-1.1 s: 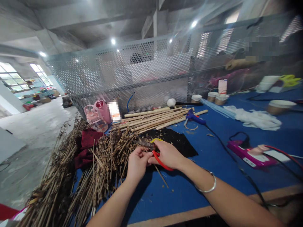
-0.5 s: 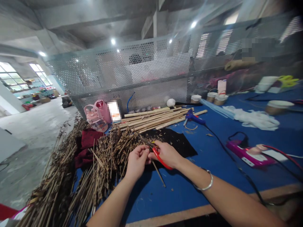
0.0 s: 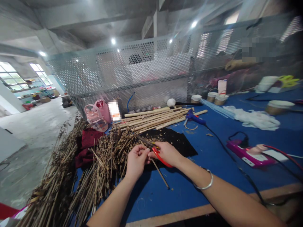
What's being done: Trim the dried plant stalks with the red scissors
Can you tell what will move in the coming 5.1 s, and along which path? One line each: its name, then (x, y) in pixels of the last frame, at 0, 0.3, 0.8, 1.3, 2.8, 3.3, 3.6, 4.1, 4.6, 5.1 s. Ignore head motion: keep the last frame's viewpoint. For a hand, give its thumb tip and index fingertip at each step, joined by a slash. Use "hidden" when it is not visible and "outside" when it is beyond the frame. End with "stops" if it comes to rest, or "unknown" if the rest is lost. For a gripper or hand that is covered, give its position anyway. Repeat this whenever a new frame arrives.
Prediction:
right hand: (150, 154)/(156, 152) (149, 158)/(153, 149) (149, 157)/(155, 152) (149, 160)/(154, 150) (147, 159)/(153, 150) (147, 158)/(152, 152) (148, 154)/(153, 152) (147, 158)/(153, 149) (148, 154)/(155, 152) (148, 157)/(153, 151)

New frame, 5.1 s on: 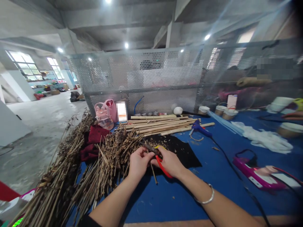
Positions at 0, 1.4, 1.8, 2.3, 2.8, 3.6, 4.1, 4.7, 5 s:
red-handled scissors: (158, 157) (158, 156) (156, 156) (157, 151) (158, 152) (157, 153) (155, 152) (155, 157) (155, 156)
dried plant stalk: (151, 163) (152, 162) (152, 162) (150, 155) (152, 156) (150, 157) (149, 157) (148, 161) (148, 160)
left hand: (154, 152)/(152, 153) (154, 152)/(151, 152) (152, 152)/(151, 152) (152, 147)/(152, 146) (154, 150)/(157, 149) (151, 148)/(153, 145) (154, 151)/(154, 147) (152, 154)/(153, 148) (152, 155)/(153, 149)
right hand: (152, 161)/(157, 156) (152, 162)/(157, 154) (150, 161)/(156, 153) (152, 152)/(158, 152) (152, 158)/(157, 150) (151, 155)/(158, 153) (150, 157)/(156, 151) (150, 160)/(157, 154) (150, 160)/(157, 155)

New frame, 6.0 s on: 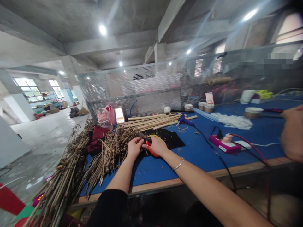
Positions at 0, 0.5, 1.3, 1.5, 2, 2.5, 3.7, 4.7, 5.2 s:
dried plant stalk: (143, 144) (143, 145) (143, 144) (143, 144) (142, 144) (143, 144) (139, 135) (144, 142) (143, 143)
left hand: (144, 140)/(144, 139) (145, 141)/(146, 139) (145, 141)/(144, 140) (144, 141)/(143, 140) (144, 140)/(142, 139) (144, 140)/(144, 141) (136, 137)/(137, 134) (145, 141)/(147, 140) (145, 140)/(146, 142)

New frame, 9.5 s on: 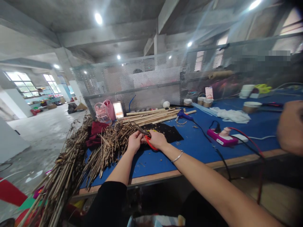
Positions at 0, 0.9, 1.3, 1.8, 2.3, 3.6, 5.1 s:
red-handled scissors: (147, 138) (147, 137) (147, 137) (147, 137) (146, 137) (146, 137) (151, 133)
left hand: (144, 134)/(145, 132) (143, 134)/(143, 131) (142, 134)/(142, 132) (142, 132)/(143, 133) (142, 133)/(142, 133) (141, 132)/(140, 133) (142, 127)/(140, 130)

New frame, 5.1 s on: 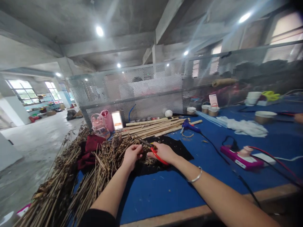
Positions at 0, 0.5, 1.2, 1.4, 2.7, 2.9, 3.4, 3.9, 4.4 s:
right hand: (147, 154)/(152, 149) (147, 159)/(151, 152) (148, 160)/(151, 152) (147, 158)/(151, 153) (146, 156)/(150, 155) (146, 157)/(151, 155) (146, 158)/(151, 155) (147, 157)/(154, 156) (146, 161)/(152, 153)

